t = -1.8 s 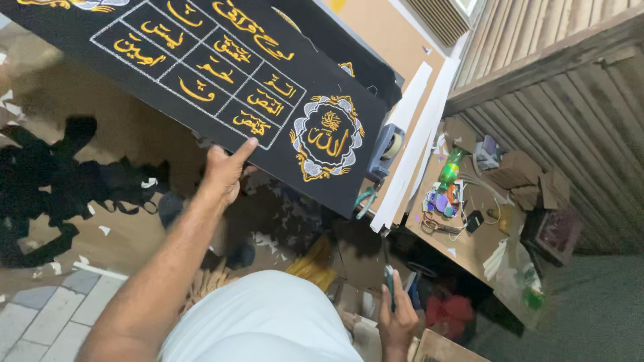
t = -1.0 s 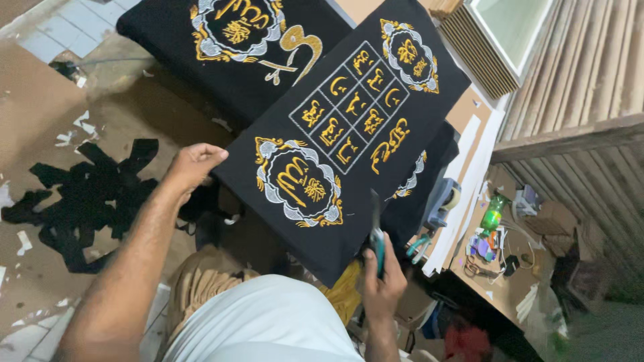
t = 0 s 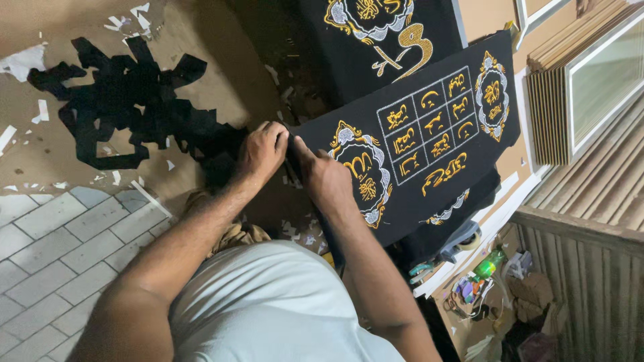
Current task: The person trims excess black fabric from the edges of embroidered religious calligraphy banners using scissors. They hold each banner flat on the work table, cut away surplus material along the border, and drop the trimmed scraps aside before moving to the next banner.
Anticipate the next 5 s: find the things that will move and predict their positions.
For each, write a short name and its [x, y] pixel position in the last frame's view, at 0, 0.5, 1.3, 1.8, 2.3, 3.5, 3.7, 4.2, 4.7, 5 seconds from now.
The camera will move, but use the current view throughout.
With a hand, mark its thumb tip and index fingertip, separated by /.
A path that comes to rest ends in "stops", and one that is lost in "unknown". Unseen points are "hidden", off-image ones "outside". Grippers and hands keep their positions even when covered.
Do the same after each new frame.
teal utility knife: [294, 149] [359, 276] [428, 242] [412, 175] [376, 34] [325, 58] [328, 79] [371, 196] [442, 317] [445, 339]
black banner with embroidered letter grid: [428, 126] [437, 148] [425, 123] [407, 69] [406, 93] [397, 109] stops
black fabric strip: [305, 191] [301, 206] hidden hidden hidden hidden hidden hidden hidden hidden
long black fabric strip: hidden hidden hidden [306, 108] [301, 81] [281, 24] [274, 34] [295, 137] [314, 227] hidden
left hand: [290, 126]/[285, 127] [267, 148]/[263, 149] [265, 158]/[241, 166] outside outside outside outside unknown
right hand: [307, 162]/[297, 136] [369, 299]/[362, 273] [424, 251]/[435, 245] [405, 184]/[424, 177] [369, 51]/[387, 26] [343, 87]/[323, 48] [343, 101]/[329, 72] [380, 219]/[374, 192] [438, 325]/[447, 311] [440, 341]/[454, 333]

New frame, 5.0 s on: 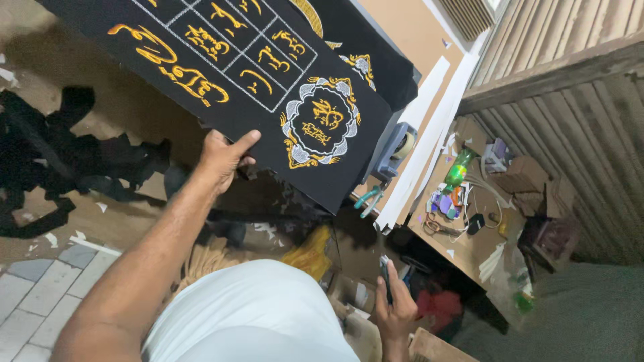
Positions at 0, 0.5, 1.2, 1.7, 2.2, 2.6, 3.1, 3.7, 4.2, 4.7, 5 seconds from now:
teal utility knife: [385, 274] [376, 232] [72, 69] [48, 75] [127, 122] [253, 201] [231, 157] [215, 188] [254, 207] [292, 170] [299, 162]
black banner with embroidered letter grid: [226, 30] [299, 14] [299, 33] [299, 33] [299, 33] [299, 33] [299, 33] [299, 33] [299, 33] [298, 31] [304, 22]
black fabric strip: hidden hidden [83, 109] [45, 102] [56, 98] [103, 144] hidden hidden hidden hidden hidden
small black fabric scrap: hidden hidden hidden hidden hidden hidden hidden [207, 197] [197, 198] [13, 18] hidden
left hand: [256, 131]/[253, 123] [191, 49]/[197, 49] [34, 51]/[43, 54] [10, 42]/[12, 45] [9, 49]/[11, 56] [41, 95]/[31, 82] [221, 175]/[227, 174] [206, 174]/[204, 173] [199, 179]/[197, 180] [43, 11]/outside [116, 28]/[122, 21]
right hand: [382, 279]/[392, 262] [366, 247]/[385, 233] [96, 104]/[59, 57] [81, 99]/[35, 60] [165, 151]/[131, 116] [263, 227]/[254, 195] [235, 174]/[234, 145] [237, 209]/[214, 182] [280, 237]/[260, 209] [263, 183]/[271, 185] [261, 163]/[271, 172]

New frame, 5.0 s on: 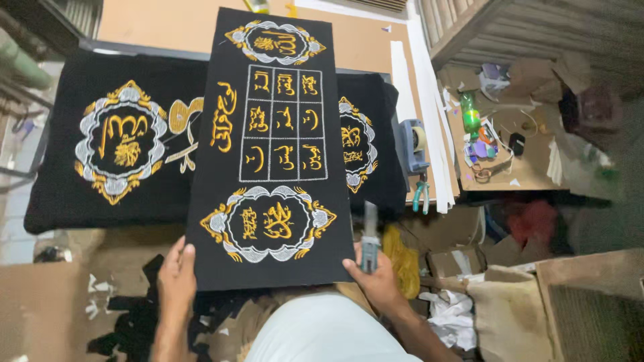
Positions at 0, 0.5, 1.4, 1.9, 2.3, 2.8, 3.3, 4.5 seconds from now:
teal utility knife: [369, 241] [467, 167] [348, 158] [366, 181] [387, 169] [416, 162] [442, 179] [64, 242]
black banner with embroidered letter grid: [284, 125] outside outside stops
black banner with large gold calligraphy: [191, 136] [191, 136] [191, 136] [191, 136] [251, 139] [256, 131] [256, 150] [254, 165]
left hand: [191, 244]/[186, 233] [254, 133]/[249, 121] [229, 152]/[201, 140] [209, 187]/[176, 168] [54, 222]/[40, 222] outside [53, 237]/[60, 239] [47, 245]/[56, 245]
right hand: [345, 262]/[357, 263] [428, 149]/[439, 160] [361, 163]/[361, 154] [361, 187]/[368, 174] [377, 178]/[388, 176] [392, 169]/[404, 171] [410, 181]/[421, 184] [100, 243]/[60, 238]

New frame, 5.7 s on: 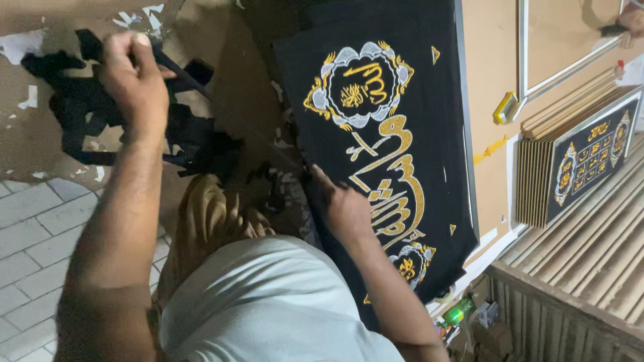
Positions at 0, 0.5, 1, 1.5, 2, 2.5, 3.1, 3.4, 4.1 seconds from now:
teal utility knife: [311, 170] [351, 293] outside outside outside [294, 231] [279, 226] [279, 223] [359, 358]
black banner with large gold calligraphy: [390, 186] [390, 186] [390, 186] [423, 211] [412, 207] [419, 213] [414, 215] [414, 222] [419, 224]
long black fabric strip: [236, 121] [275, 226] [305, 309] outside hidden hidden hidden hidden hidden
wide black fabric strip: hidden hidden hidden hidden hidden [280, 267] [275, 276] [280, 283] [236, 307]
right hand: [323, 194]/[315, 166] [363, 318]/[356, 294] outside outside outside [295, 257]/[298, 234] [292, 245]/[282, 221] [290, 241]/[282, 220] outside/[366, 360]

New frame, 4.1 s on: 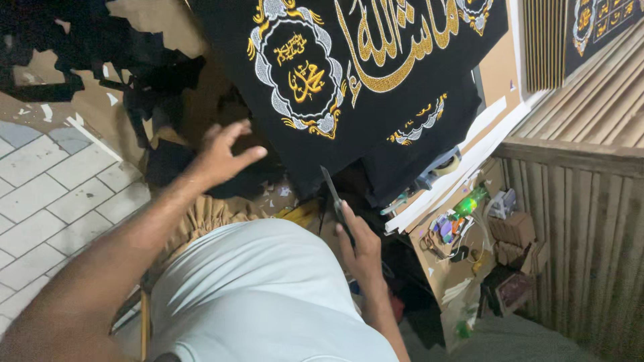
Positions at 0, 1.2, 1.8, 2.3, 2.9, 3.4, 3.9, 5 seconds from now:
teal utility knife: [338, 206] [349, 259] [370, 173] [357, 94] outside outside outside [271, 77]
black banner with large gold calligraphy: [397, 35] [397, 35] [336, 36] [303, 12] [331, 15] [329, 0] [334, 10] [334, 55]
left hand: [264, 151]/[252, 120] [268, 182]/[266, 180] [150, 129]/[112, 129] outside outside outside outside outside
right hand: [339, 228]/[345, 203] [358, 274]/[350, 248] [359, 180]/[377, 168] [348, 103]/[361, 101] outside outside outside [290, 105]/[271, 62]

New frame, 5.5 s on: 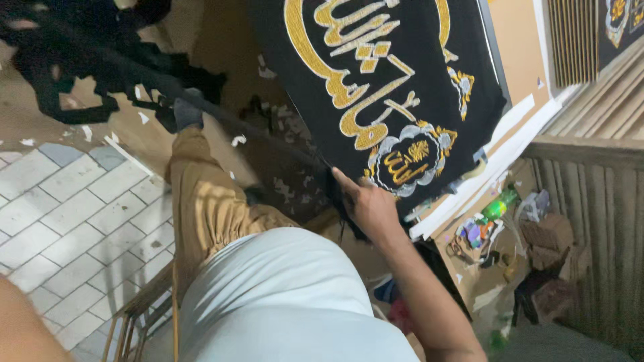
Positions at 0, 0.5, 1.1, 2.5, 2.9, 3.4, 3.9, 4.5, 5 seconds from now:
teal utility knife: [334, 173] [411, 281] [440, 302] [220, 26] [213, 20] [256, 112] [354, 228] [432, 226] [516, 267]
black banner with large gold calligraphy: [352, 50] [352, 50] [437, 51] [404, 16] [405, 33] [408, 43] [408, 43] [448, 55] [560, 27]
right hand: [349, 197]/[335, 169] [404, 292]/[417, 274] [429, 301]/[449, 298] [237, 59]/[222, 12] [227, 49]/[217, 6] [277, 144]/[261, 106] [340, 238]/[352, 233] [397, 213]/[409, 225] [492, 217]/[506, 237]

